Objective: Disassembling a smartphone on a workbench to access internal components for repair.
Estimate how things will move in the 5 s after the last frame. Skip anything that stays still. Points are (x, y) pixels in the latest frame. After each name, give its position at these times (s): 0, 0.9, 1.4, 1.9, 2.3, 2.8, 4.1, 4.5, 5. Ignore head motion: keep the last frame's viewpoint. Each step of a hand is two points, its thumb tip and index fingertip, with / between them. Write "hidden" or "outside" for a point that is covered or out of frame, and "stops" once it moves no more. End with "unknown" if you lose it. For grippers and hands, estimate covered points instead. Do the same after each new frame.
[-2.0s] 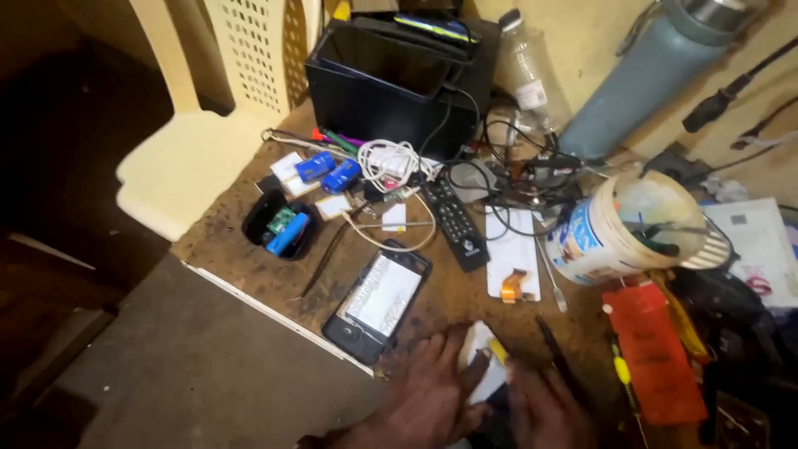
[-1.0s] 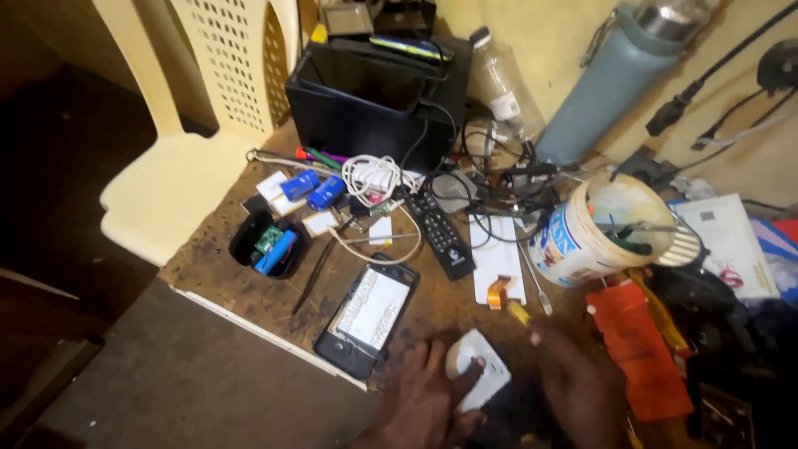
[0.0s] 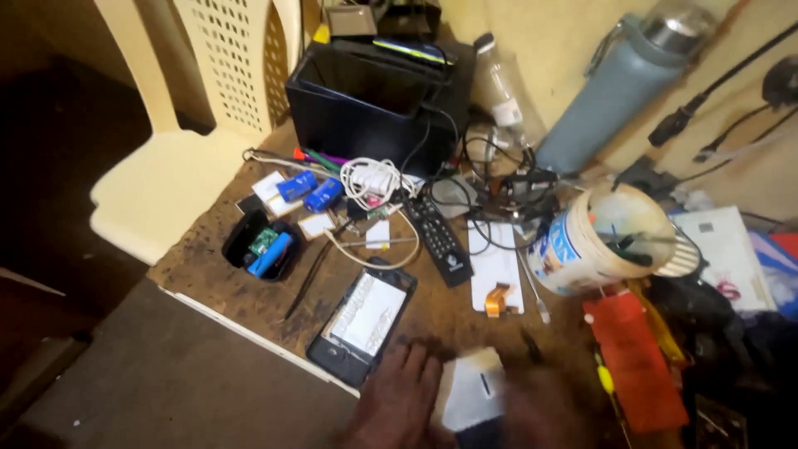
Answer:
smartphone body with silver metal plate: (473, 390) (474, 385) (470, 389) (469, 390) (488, 393) (493, 395) (490, 391) (483, 393) (491, 397)
yellow toothbrush: (508, 388) (546, 360) (519, 385) (515, 378) (542, 387) (494, 395) (499, 387) (497, 384) (475, 411)
left hand: (452, 433)/(428, 372) (449, 407)/(433, 365) (448, 431)/(431, 359) (448, 424)/(447, 347) (462, 423)/(460, 341) (447, 429)/(460, 336) (453, 427)/(464, 339) (445, 436)/(460, 332) (447, 429)/(458, 340)
right hand: (419, 384)/(396, 370) (537, 364)/(536, 351) (518, 409)/(511, 379) (516, 389)/(506, 364) (541, 395)/(536, 385) (492, 424)/(472, 380) (490, 398)/(475, 386) (491, 384)/(480, 369) (463, 414)/(450, 409)

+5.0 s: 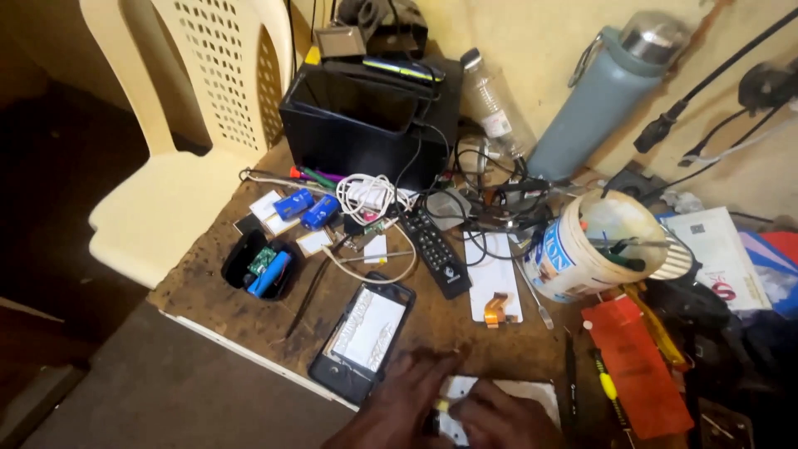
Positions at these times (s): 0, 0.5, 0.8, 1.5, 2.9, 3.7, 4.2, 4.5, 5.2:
smartphone body with silver metal plate: (496, 409) (482, 410) (488, 398) (471, 388) (484, 398) (483, 400) (485, 403) (481, 404) (494, 403)
yellow toothbrush: (480, 424) (519, 394) (533, 400) (508, 385) (510, 384) (506, 390) (526, 366) (549, 357) (549, 357)
left hand: (453, 442)/(462, 352) (447, 446)/(463, 353) (481, 415)/(476, 386) (483, 425)/(486, 416) (493, 427)/(488, 419) (495, 429)/(488, 426) (494, 416)/(483, 422) (485, 424)/(495, 405) (497, 418)/(496, 402)
right hand: (468, 427)/(455, 422) (511, 393)/(510, 368) (525, 395)/(522, 366) (489, 369)/(469, 348) (491, 385)/(468, 365) (483, 383)/(463, 372) (510, 350)/(501, 336) (466, 351)/(459, 350) (463, 350)/(458, 344)

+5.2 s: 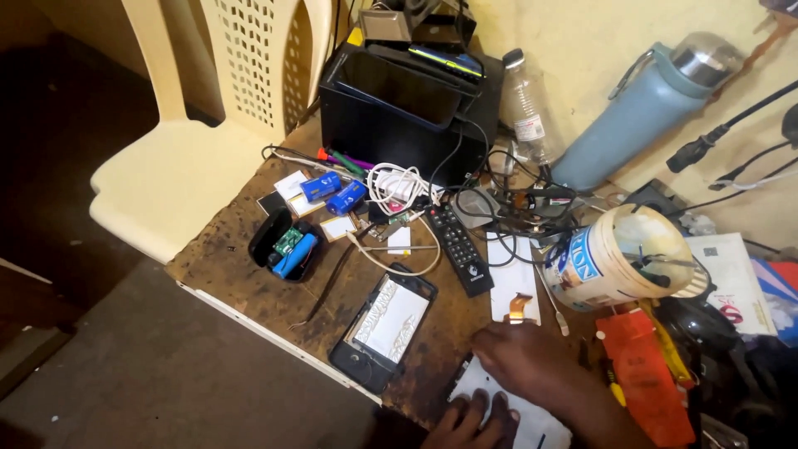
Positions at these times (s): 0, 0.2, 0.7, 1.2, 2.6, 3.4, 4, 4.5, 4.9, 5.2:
yellow and black screwdriver: (620, 398) (620, 398) (620, 398) (620, 398) hidden hidden (633, 412) outside (530, 396) (528, 396)
left hand: (515, 424)/(516, 407) (518, 417)/(509, 403) (516, 420)/(518, 406) (517, 423)/(516, 408) outside/(514, 409) outside/(515, 403) (516, 441)/(517, 410) outside/(515, 414) (509, 430)/(491, 397) (498, 414)/(495, 393)
right hand: (482, 354)/(474, 347) (486, 355)/(492, 357) (482, 352)/(486, 353) (495, 353)/(477, 342) (610, 392)/(605, 373) (597, 352)/(599, 346) (626, 441)/(614, 415) (552, 431)/(576, 429) (504, 379)/(496, 362) (494, 374)/(488, 365)

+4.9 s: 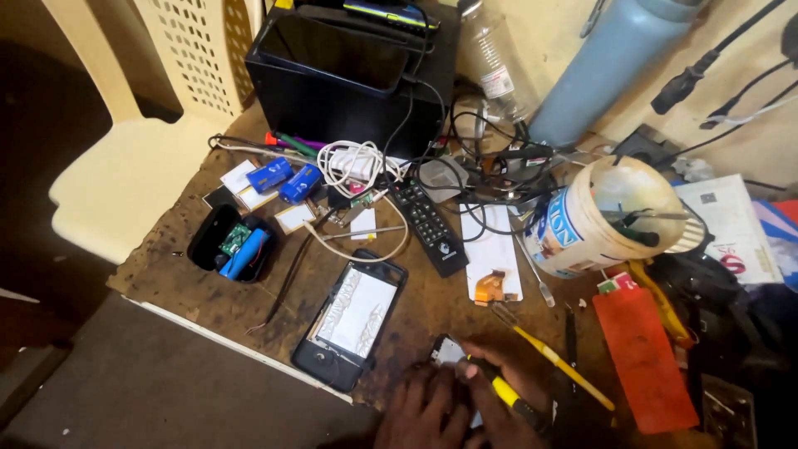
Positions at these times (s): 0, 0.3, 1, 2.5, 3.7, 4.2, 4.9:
smartphone body with silver metal plate: (480, 384) (477, 385) (479, 387) (478, 390) (488, 395) (491, 398) (492, 401)
yellow and black screwdriver: (499, 385) (494, 387) (496, 383) (505, 378) (520, 376) (537, 420) (498, 322)
left hand: (486, 418)/(467, 383) (473, 403)/(470, 380) (484, 409)/(470, 376) (492, 421)/(467, 384) (490, 416)/(468, 384) (459, 382)/(455, 367) (453, 381)/(440, 353)
right hand: (476, 365)/(466, 347) (463, 362)/(456, 352) (469, 364)/(461, 357) (474, 362)/(463, 355) (490, 358)/(480, 348) (504, 400)/(487, 389) (475, 318)/(475, 310)

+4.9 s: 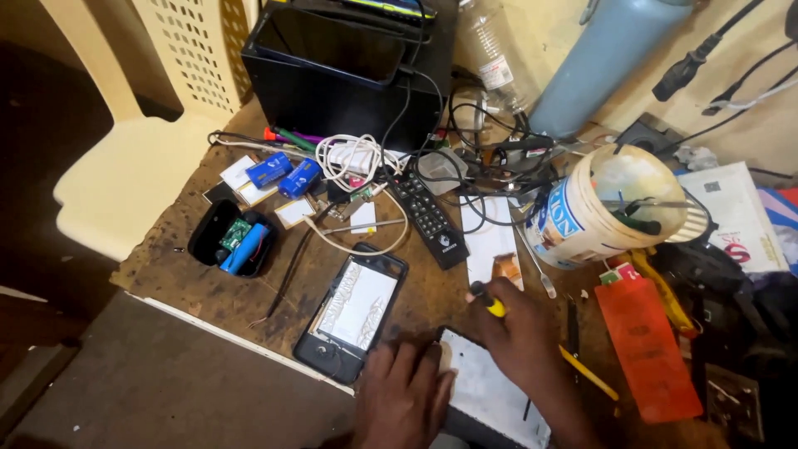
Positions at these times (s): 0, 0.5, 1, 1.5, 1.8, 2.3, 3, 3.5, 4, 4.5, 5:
yellow and black screwdriver: (497, 311) (546, 365) (481, 347) (464, 354) (457, 351) (493, 327) (495, 316) (592, 410) (630, 438) (577, 436) (573, 422)
left hand: (453, 370)/(440, 342) (455, 372)/(441, 334) (452, 372)/(439, 340) (452, 371)/(438, 359) (452, 372)/(441, 361) (455, 372)/(441, 335) (454, 373)/(442, 336) (440, 393)/(459, 347) (488, 436)/(479, 357) (479, 418)/(483, 364) (480, 425)/(482, 368)
right hand: (475, 308)/(475, 300) (521, 363)/(513, 337) (474, 350)/(464, 333) (470, 350)/(464, 339) (471, 341)/(465, 332) (472, 338)/(474, 322) (486, 323)/(480, 288) (553, 399)/(557, 384) (595, 431)/(576, 410) (538, 419)/(535, 397) (533, 413)/(531, 392)

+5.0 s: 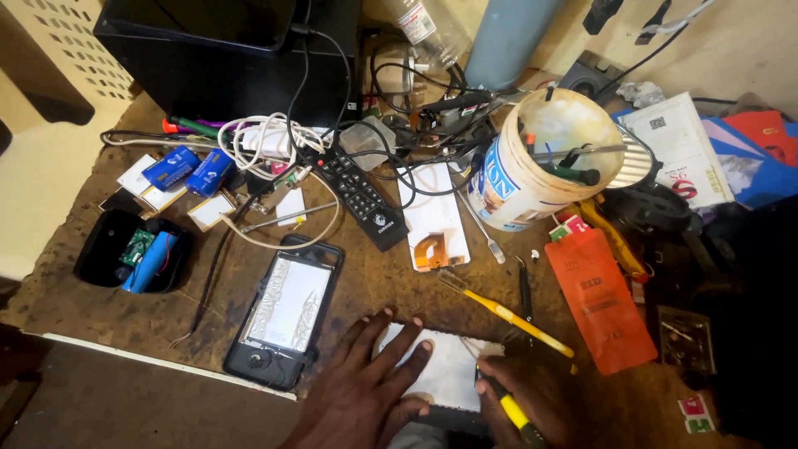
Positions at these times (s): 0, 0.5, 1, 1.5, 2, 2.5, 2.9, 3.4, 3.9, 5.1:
smartphone body with silver metal plate: (439, 368) (441, 368) (438, 369) (439, 368) (441, 366) (447, 349) (447, 361) stops
yellow toothbrush: (509, 316) (509, 316) (509, 316) (509, 316) (509, 316) (509, 316) (484, 306) (498, 318) (501, 341) (443, 371)
yellow and black screwdriver: (507, 402) (514, 401) (478, 391) (481, 391) (510, 390) (505, 346) (501, 305) stops
left hand: (432, 408)/(429, 349) (430, 408)/(427, 350) (430, 406)/(428, 350) (427, 406)/(429, 350) (429, 411)/(427, 352) (419, 396)/(403, 316) (421, 405)/(400, 318) (416, 409)/(397, 319) (418, 407)/(393, 319) (420, 408)/(389, 315)
right hand: (484, 387)/(482, 366) (495, 373)/(489, 366) (465, 376)/(465, 360) (468, 375)/(467, 356) (496, 380)/(483, 352) unknown

